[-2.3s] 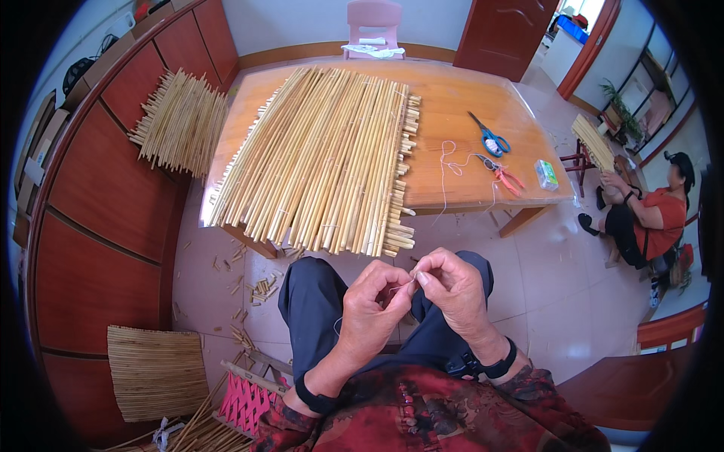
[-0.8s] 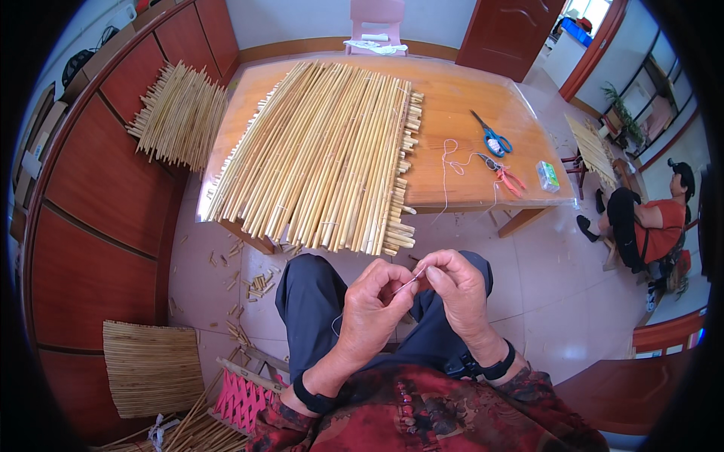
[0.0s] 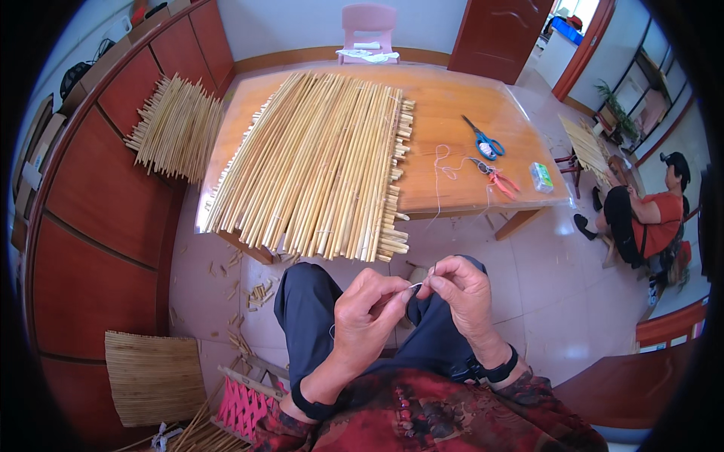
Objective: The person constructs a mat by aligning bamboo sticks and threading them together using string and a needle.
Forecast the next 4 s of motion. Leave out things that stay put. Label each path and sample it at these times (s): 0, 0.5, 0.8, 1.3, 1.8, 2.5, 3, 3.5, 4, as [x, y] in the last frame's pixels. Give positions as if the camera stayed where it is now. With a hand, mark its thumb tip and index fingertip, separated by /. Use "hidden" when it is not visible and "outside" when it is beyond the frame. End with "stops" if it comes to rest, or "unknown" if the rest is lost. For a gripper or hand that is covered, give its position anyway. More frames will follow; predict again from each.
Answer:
white string: [331, 332] [381, 331] [347, 334] [398, 283] [412, 315] [422, 312] [429, 315] [436, 293] [393, 346]
metal needle: [425, 280] [432, 289] [431, 286] [402, 283] hidden hidden hidden hidden hidden
left hand: [404, 295]/[407, 290] outside [403, 389]/[406, 384] [392, 283]/[395, 282] [405, 292]/[408, 287] [415, 294]/[419, 288] [424, 294]/[428, 284] [422, 303]/[428, 294] outside
right hand: [434, 280]/[433, 274] [432, 304]/[431, 299] [426, 296]/[423, 287] [409, 290]/[409, 274] [415, 295]/[407, 284] [441, 287]/[419, 262] [436, 284]/[436, 283] [454, 272]/[437, 271] [477, 442]/[464, 432]

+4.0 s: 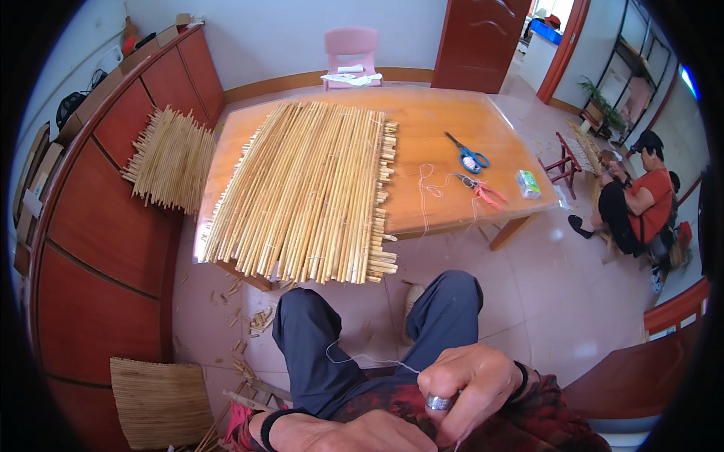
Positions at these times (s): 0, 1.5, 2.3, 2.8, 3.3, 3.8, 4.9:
white string: [368, 359] [428, 374] [429, 368] [448, 293] [444, 323] [438, 322] [406, 300]
left hand: outside outside outside [441, 301]/[445, 293] [430, 302]/[435, 293] [434, 302]/[440, 291] [401, 304]/[404, 292]
right hand: [458, 448]/[445, 439] [577, 439]/[551, 448] [533, 406]/[514, 410] [452, 298]/[433, 264] [434, 300]/[436, 292] [451, 289]/[433, 267] [407, 304]/[400, 298]

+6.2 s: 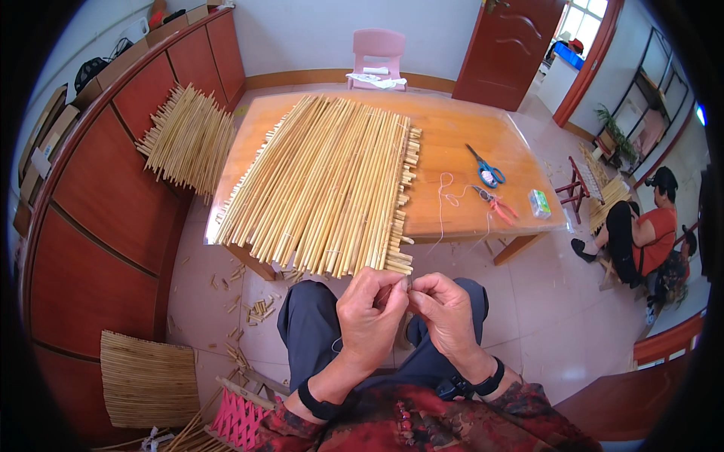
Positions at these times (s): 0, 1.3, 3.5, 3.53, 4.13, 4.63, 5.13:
white string: [336, 344] [388, 293] [395, 294] [395, 295] [398, 296] [406, 297] [416, 286]
metal needle: [407, 290] [389, 293] [402, 287] [402, 287] [401, 293] [406, 297] [401, 303]
left hand: [400, 284]/[399, 282] [384, 289]/[381, 285] [402, 297]/[400, 291] [402, 297]/[400, 292] [403, 298]/[403, 295] [409, 301]/[406, 296] [411, 307]/[407, 305]
right hand: [415, 294]/[410, 288] [396, 299]/[390, 292] [412, 282]/[413, 276] [413, 281]/[413, 275] [415, 294]/[410, 284] [418, 287]/[415, 282] [441, 265]/[432, 265]

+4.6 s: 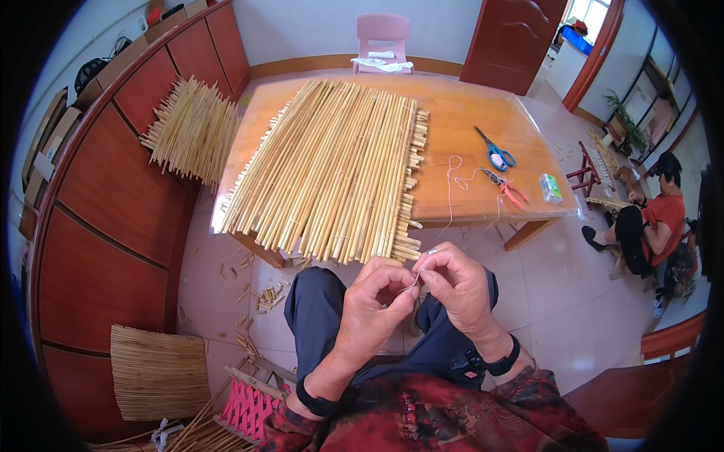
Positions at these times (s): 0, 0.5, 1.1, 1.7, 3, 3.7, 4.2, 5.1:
white string: [412, 284] [422, 272] [434, 275] [415, 300] [416, 280] [336, 330] [421, 304] [410, 285]
metal needle: [412, 284] [407, 290] [411, 292] [407, 305] [399, 299] [411, 296] [432, 294] [427, 298]
left hand: [415, 288]/[411, 283] [417, 295]/[413, 292] [420, 299]/[418, 289] [419, 306]/[418, 295] [411, 303]/[409, 297] [416, 301]/[411, 295] [401, 291]/[412, 269] [387, 275]/[398, 277]
right hand: [424, 273]/[421, 268] [448, 250]/[439, 251] [463, 260]/[455, 259] [436, 298]/[431, 266] [434, 264]/[437, 258] [423, 311]/[432, 296] [436, 306]/[435, 299] [432, 307]/[434, 297]

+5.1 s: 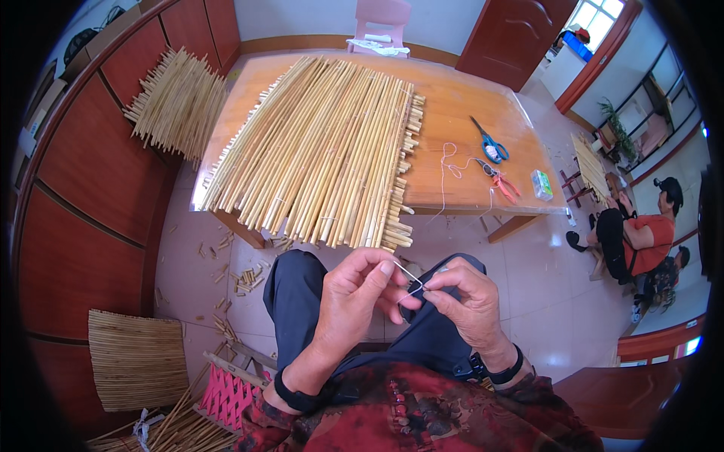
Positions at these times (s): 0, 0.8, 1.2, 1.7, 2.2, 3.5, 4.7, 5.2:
white string: [407, 273] [409, 273] [435, 303] [484, 288] [553, 240] outside [579, 181] [494, 194]
metal needle: [424, 288] [589, 254] [650, 248] [614, 217] [618, 179] hidden hidden hidden
left hand: [385, 262]/[396, 264] [191, 274]/[195, 273] [177, 309]/[181, 310] [220, 235]/[220, 231] [456, 293]/[459, 258] [225, 294]/[228, 292] [543, 246]/[529, 264] [305, 272]/[314, 279]
right hand: [429, 297]/[432, 287] [582, 263]/[591, 261] [647, 253]/[648, 250] [620, 227]/[628, 221] [630, 196]/[635, 190] unknown

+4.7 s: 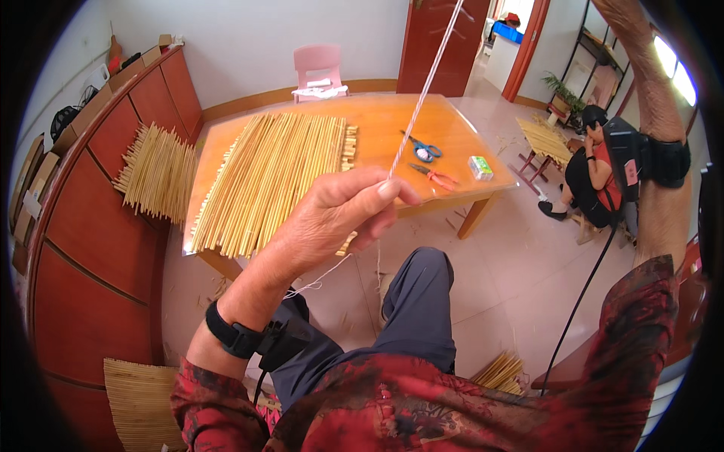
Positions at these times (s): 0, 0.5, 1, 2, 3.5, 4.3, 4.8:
white string: [409, 130] [396, 176] [387, 245] [314, 316] [320, 305] [337, 297] [269, 304]
metal needle: hidden hidden hidden hidden [365, 305] [445, 250] [368, 264]
left hand: [388, 184]/[404, 207] [262, 266]/[273, 274] [217, 283]/[224, 286] [136, 279]/[140, 278] [289, 298]/[289, 303] [211, 342]/[211, 338] [378, 267]/[382, 249]

